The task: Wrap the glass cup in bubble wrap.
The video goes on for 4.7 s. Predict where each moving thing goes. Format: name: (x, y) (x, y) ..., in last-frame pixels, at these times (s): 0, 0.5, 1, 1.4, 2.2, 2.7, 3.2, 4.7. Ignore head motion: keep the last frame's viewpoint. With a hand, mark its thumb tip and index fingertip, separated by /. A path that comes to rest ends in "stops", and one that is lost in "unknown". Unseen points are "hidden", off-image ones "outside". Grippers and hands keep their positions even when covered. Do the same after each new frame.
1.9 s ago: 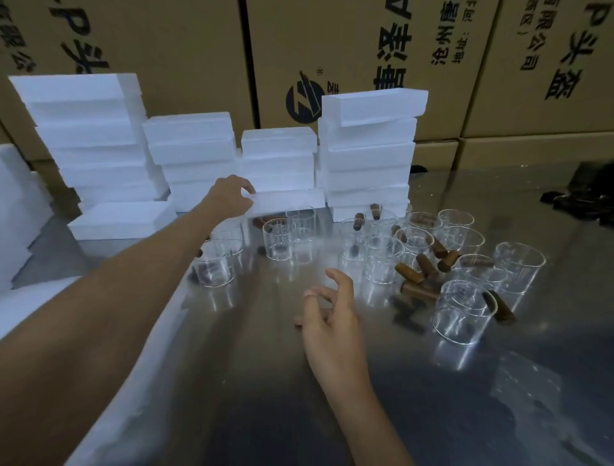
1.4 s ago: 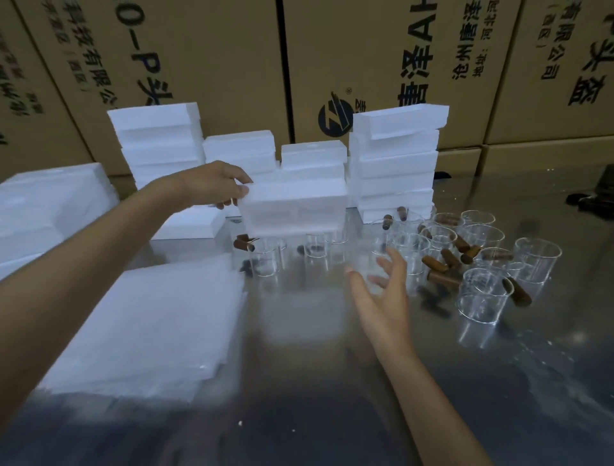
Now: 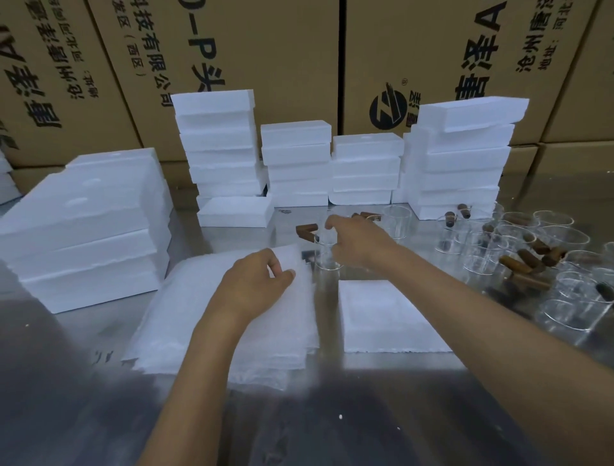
glass cup with wooden handle: (329, 248) (332, 261) (354, 244) (356, 260) (349, 250) (342, 251) (342, 262) (376, 287)
bubble wrap pouch: (228, 307) (233, 307) (248, 298) (281, 288) (336, 201) (363, 257) (375, 273) (387, 255)
left hand: (293, 264)/(278, 275) (291, 279)/(275, 288) (301, 248)/(302, 261) (311, 253)/(318, 263) (307, 208)/(292, 197) (339, 246)/(325, 219) (382, 267)/(346, 236) (365, 272)/(378, 254)
right hand: (337, 248)/(326, 228) (345, 241)/(328, 242) (376, 237)/(378, 246) (388, 263)/(383, 266) (388, 257)/(374, 265) (378, 263)/(363, 257) (469, 248)/(509, 222) (403, 256)/(407, 250)

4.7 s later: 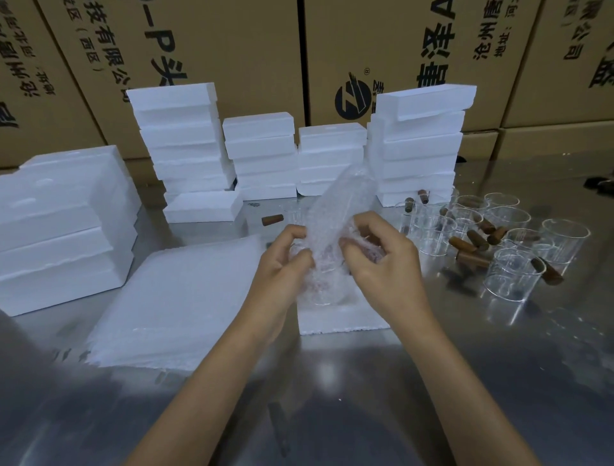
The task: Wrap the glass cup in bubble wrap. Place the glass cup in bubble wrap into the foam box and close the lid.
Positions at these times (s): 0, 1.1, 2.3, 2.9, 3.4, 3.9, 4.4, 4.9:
white foam box base: (345, 309) (345, 309) (351, 288) (352, 289) (341, 291) stops
white foam box lid: (203, 207) (203, 207) (203, 207) (203, 207) (203, 207) (206, 206) (211, 220) (258, 176)
glass cup with wooden handle: (324, 272) (322, 319) (319, 255) (322, 264) (325, 265) (315, 261) stops
bubble wrap pouch: (333, 240) (326, 307) (326, 252) (329, 262) (332, 263) (321, 260) stops
left hand: (311, 257)/(322, 240) (322, 299)/(326, 276) (337, 259)/(336, 228) (336, 272)/(328, 241) (340, 266)/(329, 230) (218, 213)/(212, 193) (232, 237)/(224, 203) (292, 194)/(272, 157)
right hand: (344, 240)/(343, 234) (343, 332)/(339, 321) (389, 300)/(382, 282) (392, 298)/(384, 276) (404, 276)/(402, 262) (386, 245)/(380, 251) (383, 245)/(377, 248) (406, 239)/(379, 246)

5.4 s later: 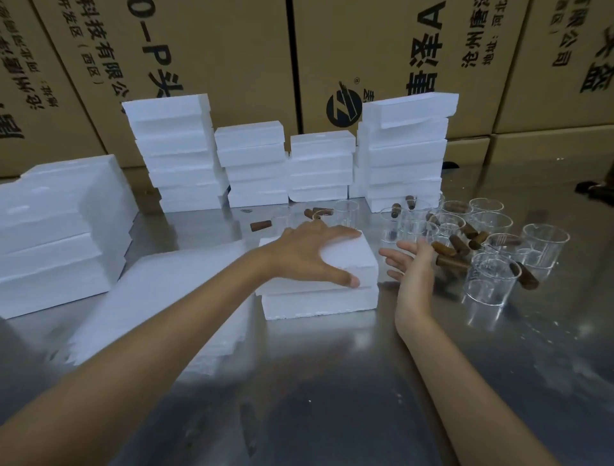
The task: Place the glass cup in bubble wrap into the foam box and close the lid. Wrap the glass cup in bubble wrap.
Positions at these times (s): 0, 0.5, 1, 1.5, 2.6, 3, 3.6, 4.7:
white foam box base: (319, 300) (319, 300) (319, 300) (318, 308) (32, 167) (46, 182) (63, 172) (63, 172)
white foam box lid: (319, 261) (317, 263) (317, 266) (316, 270) (10, 141) (29, 157) (59, 147) (59, 147)
white foam box base: (411, 109) (411, 109) (411, 109) (411, 109) (411, 109) (411, 109) (411, 109) (349, 165)
left hand: (357, 278)/(359, 230) (362, 282)/(358, 233) (349, 302)/(362, 236) (350, 307)/(363, 239) (67, 192)/(23, 125) (71, 186)/(40, 141) (253, 168)/(247, 137) (323, 182)/(311, 174)
right hand: (418, 242)/(395, 246) (358, 251)/(355, 254) (354, 257)/(350, 246) (343, 312)/(357, 255) (348, 261)/(362, 251) (349, 262)/(358, 256) (354, 258)/(353, 267) (378, 247)/(369, 255)

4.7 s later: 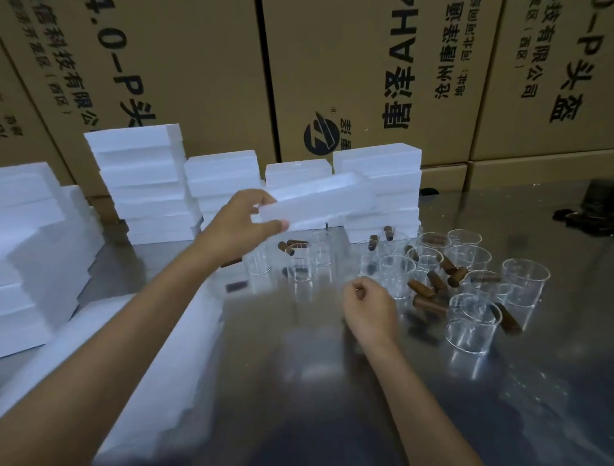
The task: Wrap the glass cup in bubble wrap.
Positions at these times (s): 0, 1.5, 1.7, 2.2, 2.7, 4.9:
white foam box base: (315, 202) (236, 344) stops
glass cup with wooden handle: (472, 323) (440, 315) (426, 311) (387, 299) (259, 288) (255, 318)
bubble wrap pouch: (125, 365) (125, 365) (104, 365) (118, 343) (157, 353) (281, 325)
left hand: (288, 220)/(276, 211) (193, 303)/(199, 296) (200, 319)/(178, 321) (188, 299)/(187, 310) (241, 314)/(250, 329) (260, 313)/(263, 274)
right hand: (351, 287)/(342, 296) (393, 309)/(395, 317) (386, 311)/(405, 298) (397, 305)/(409, 343) (287, 320)/(282, 334) (315, 329)/(302, 335)

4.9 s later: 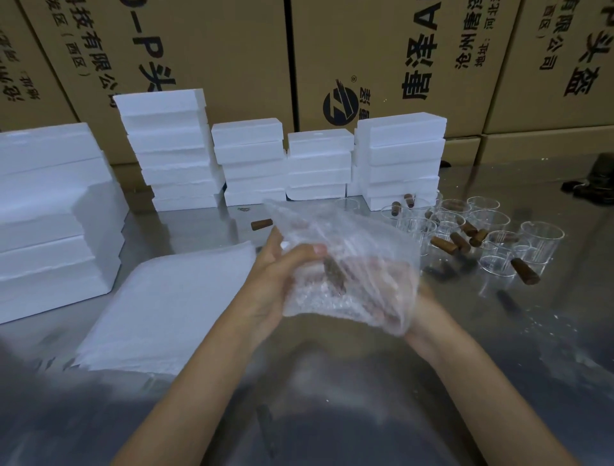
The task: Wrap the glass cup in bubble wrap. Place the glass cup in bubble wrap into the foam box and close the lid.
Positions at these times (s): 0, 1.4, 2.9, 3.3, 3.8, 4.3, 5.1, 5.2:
white foam box base: (331, 268) (331, 268) (331, 268) (330, 267) (345, 275) (339, 278) stops
white foam box lid: (401, 128) (401, 128) (401, 128) (401, 128) (401, 128) (410, 127) (411, 127) (408, 116)
glass cup with wooden handle: (312, 264) (327, 300) (295, 236) (298, 246) (315, 255) stops
bubble wrap pouch: (345, 264) (335, 286) (305, 233) (306, 244) (324, 253) stops
left hand: (326, 255)/(315, 227) (330, 282)/(326, 264) (307, 244)/(296, 217) (307, 253)/(301, 234) (333, 256)/(321, 234) (384, 141)/(373, 111) (375, 138)/(371, 130) (371, 138)/(367, 131)
right hand: (362, 276)/(358, 277) (351, 290)/(344, 286) (371, 266)/(360, 242) (352, 279)/(352, 267) (384, 264)/(380, 275) (402, 247)/(400, 246) (401, 250)/(396, 252) (402, 250)/(397, 251)

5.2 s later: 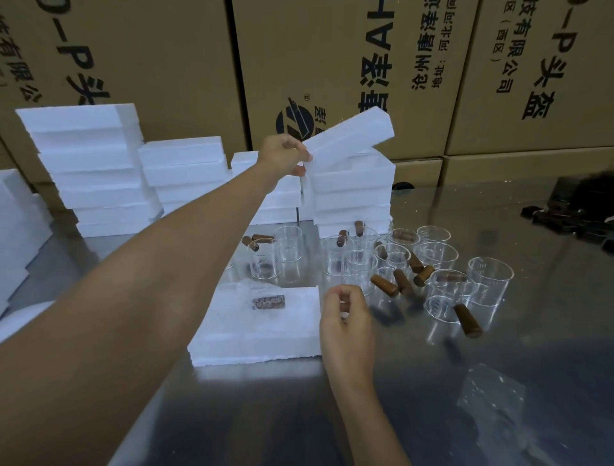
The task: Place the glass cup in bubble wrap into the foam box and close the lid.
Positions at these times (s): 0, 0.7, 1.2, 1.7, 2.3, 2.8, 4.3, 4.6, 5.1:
white foam box base: (257, 327) (257, 327) (257, 327) (257, 327) (257, 327) (258, 339) outside outside outside
white foam box lid: (345, 139) (322, 233) (327, 230) (264, 229) (254, 293) (252, 301) outside outside outside
left hand: (309, 162)/(304, 155) (300, 223)/(279, 180) (294, 243)/(294, 215) (216, 215)/(212, 240) (221, 265)/(216, 286) (218, 269)/(219, 285) outside outside outside
right hand: (330, 294)/(326, 296) (349, 291)/(339, 293) (347, 292)/(338, 294) (351, 293)/(339, 293) (310, 283)/(310, 267) (301, 301)/(307, 270) (292, 302)/(288, 291) stops

